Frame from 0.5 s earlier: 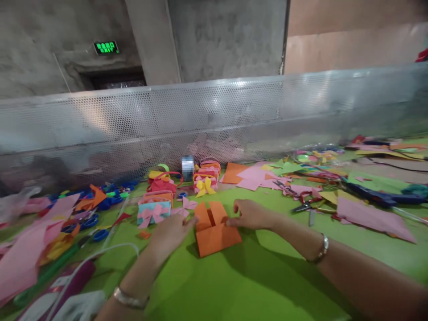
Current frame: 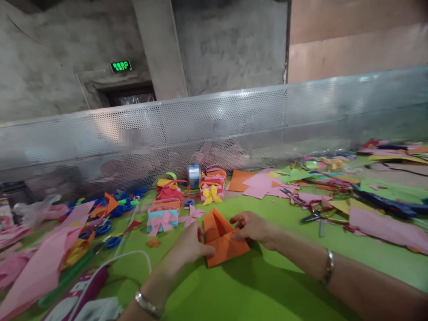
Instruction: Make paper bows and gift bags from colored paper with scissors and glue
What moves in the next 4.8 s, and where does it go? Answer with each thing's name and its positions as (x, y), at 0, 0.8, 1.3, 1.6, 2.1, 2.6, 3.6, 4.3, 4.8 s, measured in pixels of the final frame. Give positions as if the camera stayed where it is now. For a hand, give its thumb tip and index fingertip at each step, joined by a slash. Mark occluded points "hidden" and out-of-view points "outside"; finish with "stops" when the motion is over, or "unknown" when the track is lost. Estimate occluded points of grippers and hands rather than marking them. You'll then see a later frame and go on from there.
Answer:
orange folded paper bag: (223, 239) (222, 217) (222, 222) (223, 225) (205, 227) (212, 243) (227, 261) stops
dark blue hot glue gun: (388, 204) (388, 204) (388, 204) (388, 204) (388, 204) (388, 204) outside (263, 233) (247, 236)
left hand: (212, 251)/(205, 237) (224, 234)/(225, 226) (220, 230)/(221, 224) (221, 234)/(220, 225) (204, 225)/(195, 215) (204, 226)/(207, 223) (222, 238)/(223, 241) (219, 229)/(220, 248) (219, 229)/(219, 246)
right hand: (234, 239)/(229, 222) (230, 233)/(224, 220) (230, 234)/(223, 223) (230, 236)/(227, 229) (237, 204)/(235, 205) outside (427, 159)/outside (265, 257)/(265, 249) (248, 259)/(251, 254)

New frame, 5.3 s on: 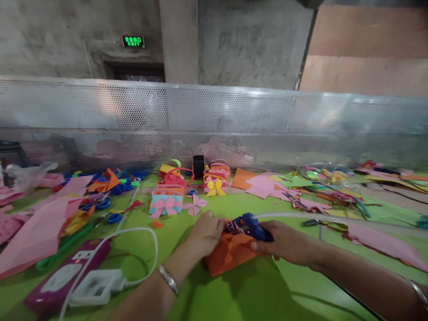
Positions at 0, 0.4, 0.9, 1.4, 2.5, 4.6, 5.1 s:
orange folded paper bag: (231, 251) (230, 249) (233, 248) (230, 242) (217, 212) hidden (212, 209)
dark blue hot glue gun: (249, 226) (250, 228) (276, 223) (326, 212) (343, 215) stops
left hand: (222, 219)/(222, 235) (221, 218)/(221, 233) (223, 217)/(222, 233) (224, 219)/(219, 216) (211, 203)/(199, 196) unknown
right hand: (247, 247)/(251, 246) (249, 248)/(249, 246) (277, 237)/(280, 237) (321, 204)/(308, 195) (222, 212)/(221, 208) unknown

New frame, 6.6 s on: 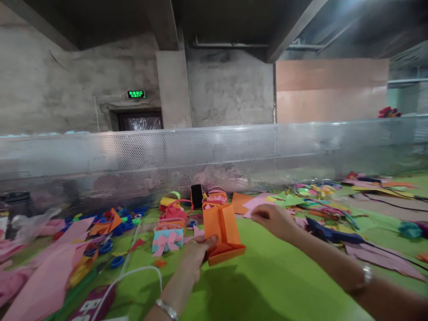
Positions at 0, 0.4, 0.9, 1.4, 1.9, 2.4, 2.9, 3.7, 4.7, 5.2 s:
orange folded paper bag: (223, 234) (236, 278) (239, 286) (238, 294) (238, 297) (236, 298) (238, 300) (244, 305) (243, 307) (237, 302)
left hand: (221, 238)/(218, 239) (219, 236)/(216, 247) (224, 249)/(221, 250) (218, 253)/(220, 248) (218, 254)/(220, 248) (219, 254)/(221, 250) (226, 259)/(223, 247) (232, 257)/(226, 262) (229, 258)/(226, 263) (226, 255)/(222, 261)
right hand: (251, 221)/(253, 222) (228, 254)/(234, 256) (227, 247)/(228, 251) (231, 257)/(221, 255) (231, 261)/(221, 260) (232, 264)/(221, 268) (228, 250)/(222, 256) (227, 257)/(236, 263) (232, 275)/(242, 267) (233, 266)/(245, 270)

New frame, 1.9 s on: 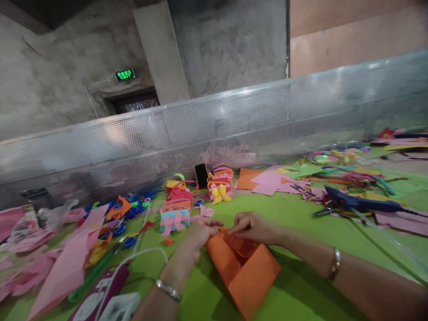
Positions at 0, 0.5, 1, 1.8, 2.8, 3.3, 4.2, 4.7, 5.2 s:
orange folded paper bag: (243, 270) (242, 271) (243, 274) (250, 279) (249, 281) (242, 277) (246, 267) (243, 260) (249, 259)
left hand: (221, 232)/(224, 225) (222, 232)/(224, 227) (230, 236)/(227, 225) (236, 235)/(230, 239) (233, 235)/(229, 240) (229, 233)/(226, 238) (236, 230)/(226, 240) unknown
right hand: (236, 237)/(225, 237) (237, 240)/(226, 244) (230, 229)/(226, 233) (231, 234)/(240, 239) (237, 251)/(246, 244) (236, 243)/(250, 247) (237, 229)/(240, 229) (239, 228)/(240, 227) (241, 228)/(241, 226)

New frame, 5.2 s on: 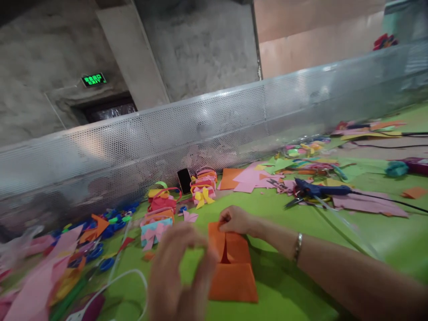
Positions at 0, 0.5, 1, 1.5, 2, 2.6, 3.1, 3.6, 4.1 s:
right hand: (223, 233)/(222, 230) (221, 231)/(217, 222) (218, 223)/(216, 221) (217, 222)/(216, 224) (220, 226)/(225, 229) (218, 225)/(218, 227) (214, 224)/(219, 231) (212, 228)/(220, 231) (216, 228)/(221, 231)

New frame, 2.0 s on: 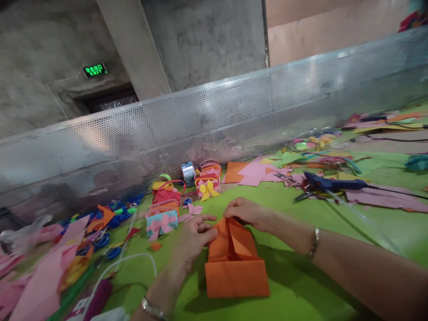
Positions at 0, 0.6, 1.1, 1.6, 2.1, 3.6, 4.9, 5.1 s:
orange folded paper bag: (236, 259) (239, 261) (236, 259) (238, 261) (241, 260) (242, 259) (223, 258) (222, 260)
left hand: (221, 232)/(216, 221) (222, 222)/(218, 238) (220, 222)/(217, 239) (222, 223)/(212, 242) (222, 223)/(220, 239) (226, 226)/(221, 244) (215, 221)/(214, 224) (215, 222)/(214, 223)
right hand: (225, 218)/(230, 220) (223, 216)/(224, 219) (219, 216)/(224, 222) (217, 219)/(225, 223) (221, 219)/(226, 223) (217, 214)/(232, 219) (214, 218)/(227, 224) (214, 225)/(227, 228)

